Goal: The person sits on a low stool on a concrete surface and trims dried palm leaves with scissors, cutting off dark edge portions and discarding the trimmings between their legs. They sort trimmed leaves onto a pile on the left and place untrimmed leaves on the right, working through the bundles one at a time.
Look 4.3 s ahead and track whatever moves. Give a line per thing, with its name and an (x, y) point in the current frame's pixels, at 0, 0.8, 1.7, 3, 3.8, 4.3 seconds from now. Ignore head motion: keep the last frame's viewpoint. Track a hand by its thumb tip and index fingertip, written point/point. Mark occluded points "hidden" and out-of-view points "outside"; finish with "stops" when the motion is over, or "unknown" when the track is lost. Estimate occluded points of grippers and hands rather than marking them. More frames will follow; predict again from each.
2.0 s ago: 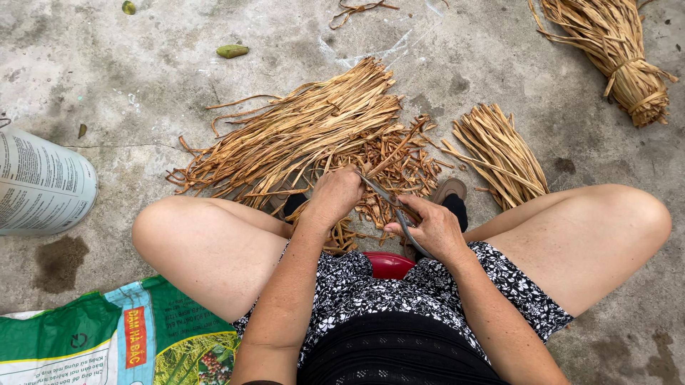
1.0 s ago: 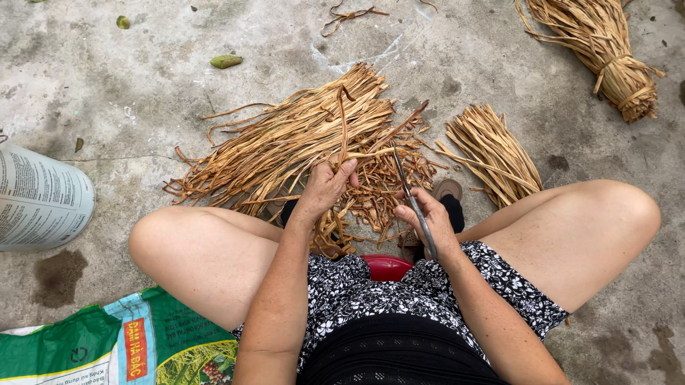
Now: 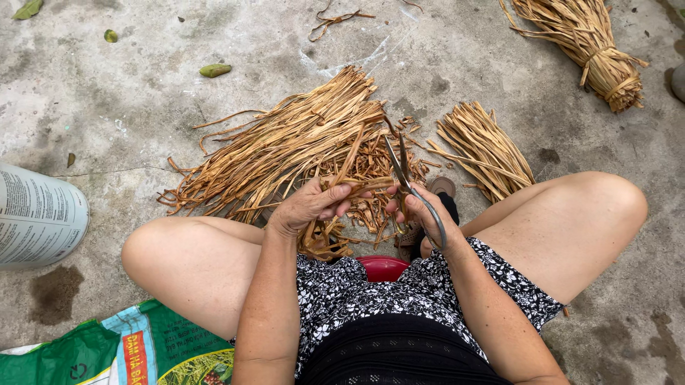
metal scissors: (409, 188) (416, 178) (605, 122) hidden (485, 214) (494, 201)
small bunch of dried palm leaves: (340, 190) (335, 179) (527, 126) (505, 157) stops
left hand: (350, 187)/(364, 194) (356, 174)/(366, 172) (465, 178)/(466, 163) (360, 140)/(360, 129) (330, 149)/(322, 147) (334, 131)/(332, 131)
right hand: (408, 196)/(391, 191) (395, 194)/(396, 175) (564, 104)/(581, 82) (541, 195)/(536, 203) (483, 197)/(486, 200) (482, 199)/(485, 200)

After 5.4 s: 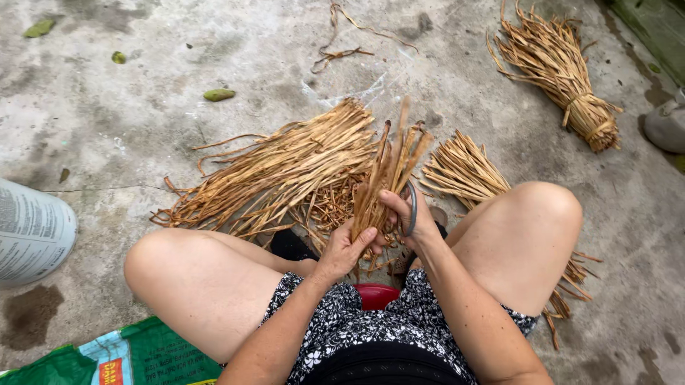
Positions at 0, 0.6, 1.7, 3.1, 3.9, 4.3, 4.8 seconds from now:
metal scissors: (411, 203) (393, 208) (395, 206) (544, 335) (547, 154) (497, 174) (420, 206)
bunch of dark-tipped dried palm leaves: (380, 198) (368, 206) (304, 205) (196, 308) (197, 117) (182, 95) (335, 153)
left hand: (373, 229)/(380, 226) (363, 219)/(369, 210) (325, 201)/(322, 195) (219, 310)/(208, 295) (220, 127)/(209, 119) (205, 83)/(201, 91) (353, 144)/(357, 151)
right hand: (380, 192)/(381, 181) (368, 215)/(372, 191) (379, 222)/(379, 186) (522, 334)/(540, 312) (528, 170)/(530, 159) (607, 162)/(607, 153) (407, 231)/(415, 188)

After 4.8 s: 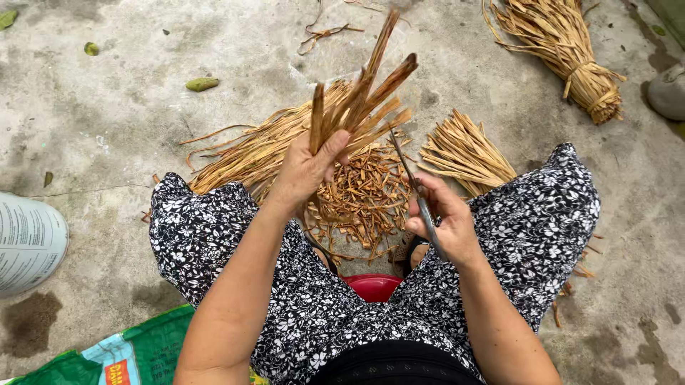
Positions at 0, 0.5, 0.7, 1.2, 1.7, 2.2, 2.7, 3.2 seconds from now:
metal scissors: (418, 196) (404, 184) (405, 187) (409, 183) (407, 183) (413, 186) (405, 182) (403, 188)
bunch of dark-tipped dried palm leaves: (326, 144) (318, 153) (316, 156) (326, 167) (319, 164) (317, 165) (316, 166) (321, 170)
left hand: (344, 135)/(349, 141) (342, 147)/(340, 151) (334, 146)/(337, 158) (345, 155)/(343, 169) (343, 153)/(341, 163) (343, 160)/(338, 166) (341, 159)/(341, 151) (348, 163)/(354, 164)
right hand: (405, 223)/(412, 177) (395, 211)/(395, 174) (394, 210)/(394, 174) (396, 205)/(398, 171) (394, 210)/(397, 177) (399, 209)/(399, 177) (395, 208)/(395, 173) (390, 203)/(392, 175)

